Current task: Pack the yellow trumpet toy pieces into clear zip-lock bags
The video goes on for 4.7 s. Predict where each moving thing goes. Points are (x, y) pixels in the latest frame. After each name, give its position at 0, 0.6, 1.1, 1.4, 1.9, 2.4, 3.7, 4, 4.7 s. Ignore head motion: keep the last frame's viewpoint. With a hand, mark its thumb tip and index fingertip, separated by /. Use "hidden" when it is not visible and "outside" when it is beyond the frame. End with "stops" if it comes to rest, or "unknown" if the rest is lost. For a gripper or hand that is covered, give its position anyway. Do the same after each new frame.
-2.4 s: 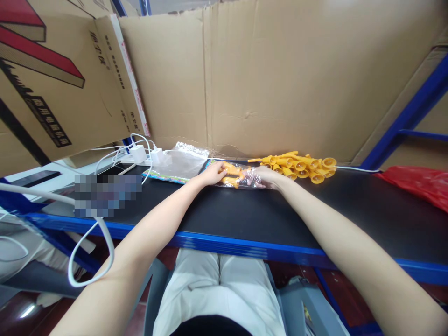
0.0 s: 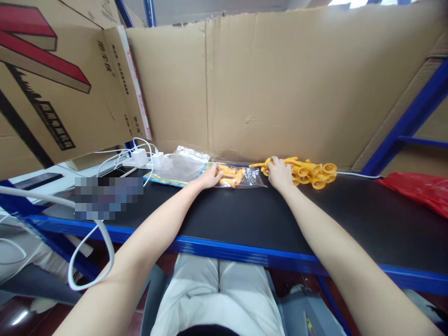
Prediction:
yellow toy trumpet piece: (263, 165) (264, 166) (270, 160) (269, 155) (260, 176) (260, 179) (250, 176) (247, 178) (243, 180)
left hand: (222, 174)/(220, 172) (223, 174)/(220, 172) (222, 174)/(220, 172) (223, 174)/(220, 172) (223, 174)/(221, 172) (222, 174)/(220, 172) (222, 170)/(221, 173) (224, 169)/(222, 173) (232, 174)/(225, 169)
right hand: (270, 169)/(268, 166) (271, 171)/(269, 165) (270, 164)/(274, 158) (264, 159)/(269, 153) (260, 176)/(259, 173) (268, 178)/(262, 175) (251, 181)/(258, 185) (250, 181)/(251, 181) (246, 178)/(242, 177)

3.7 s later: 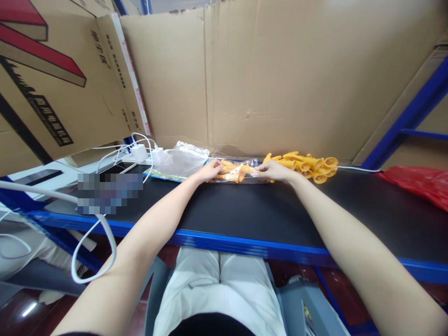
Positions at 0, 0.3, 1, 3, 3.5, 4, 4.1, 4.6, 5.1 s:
yellow toy trumpet piece: (251, 171) (248, 172) (244, 175) (228, 173) hidden hidden hidden hidden hidden
left hand: (223, 165)/(222, 168) (225, 164)/(223, 168) (232, 169)/(225, 164) unknown
right hand: (252, 175)/(258, 180) (250, 176)/(251, 175) (247, 172)/(243, 172) (243, 177)/(240, 172) unknown

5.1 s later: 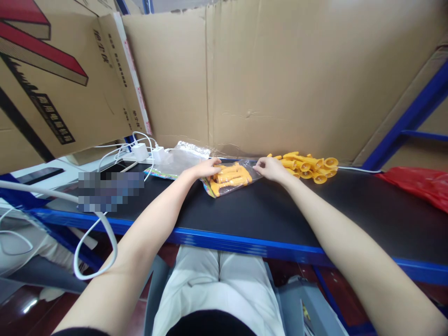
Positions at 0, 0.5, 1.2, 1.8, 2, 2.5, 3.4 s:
clear zip-lock bag: (230, 176) (236, 179) (239, 185) (238, 190) (238, 189) (236, 191) (234, 188)
right hand: (254, 167)/(258, 171) (260, 162)/(270, 166) (255, 171)/(256, 171) stops

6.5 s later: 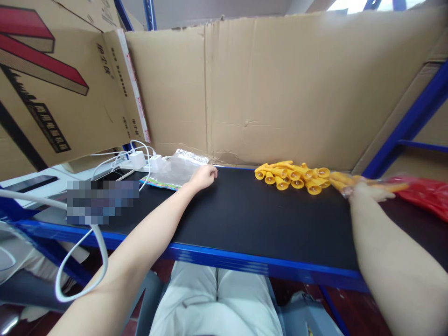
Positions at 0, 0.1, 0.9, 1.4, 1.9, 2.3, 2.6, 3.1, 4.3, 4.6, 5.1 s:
clear zip-lock bag: (171, 170) (171, 170) (171, 170) (174, 170) (175, 169) (193, 150) (220, 169) (221, 175) stops
left hand: (211, 174)/(216, 179) (211, 174)/(216, 179) (210, 173)/(216, 176) (201, 178)/(194, 171) (198, 177)/(196, 176) (203, 159)/(210, 147) (228, 183)/(235, 181) (218, 186)/(230, 182) (223, 183)/(223, 178) stops

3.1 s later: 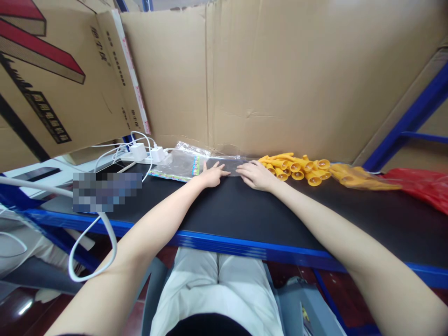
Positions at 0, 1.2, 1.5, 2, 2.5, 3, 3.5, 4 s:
clear zip-lock bag: (223, 167) (223, 166) (223, 166) (223, 166) (223, 166) (221, 166) (211, 165) (207, 166)
yellow toy trumpet piece: hidden hidden hidden hidden (272, 161) (271, 158) (244, 174) (247, 176)
right hand: (244, 177)/(236, 172) (247, 179)/(243, 176) (270, 170)/(270, 165) (277, 168)/(277, 164) (275, 168)/(275, 162) (278, 163)/(279, 161) (254, 177)/(251, 171) (257, 181)/(256, 177)

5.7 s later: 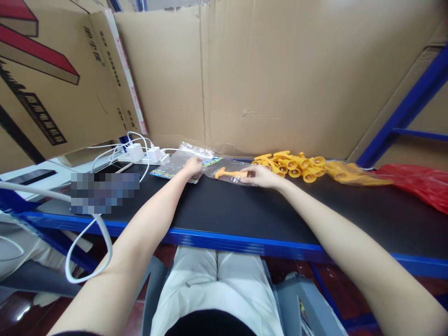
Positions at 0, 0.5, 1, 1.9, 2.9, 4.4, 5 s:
clear zip-lock bag: (227, 171) (234, 171) (247, 173) (242, 177) (235, 174) stops
yellow toy trumpet piece: (232, 174) (235, 173) (234, 170) (226, 177) (221, 177) stops
yellow toy trumpet piece: hidden hidden hidden hidden (280, 156) (269, 154) (266, 165)
left hand: (203, 165)/(203, 162) (214, 168)/(216, 163) (221, 168)/(220, 165) (216, 165)/(215, 161) (214, 174)/(222, 166) (219, 169)/(222, 167) (219, 169)/(221, 167)
right hand: (242, 181)/(240, 174) (244, 179)/(243, 172) (246, 176)/(244, 173) (246, 183)/(237, 178) (264, 172)/(266, 167) (273, 156)/(275, 153) (273, 169)/(271, 163)

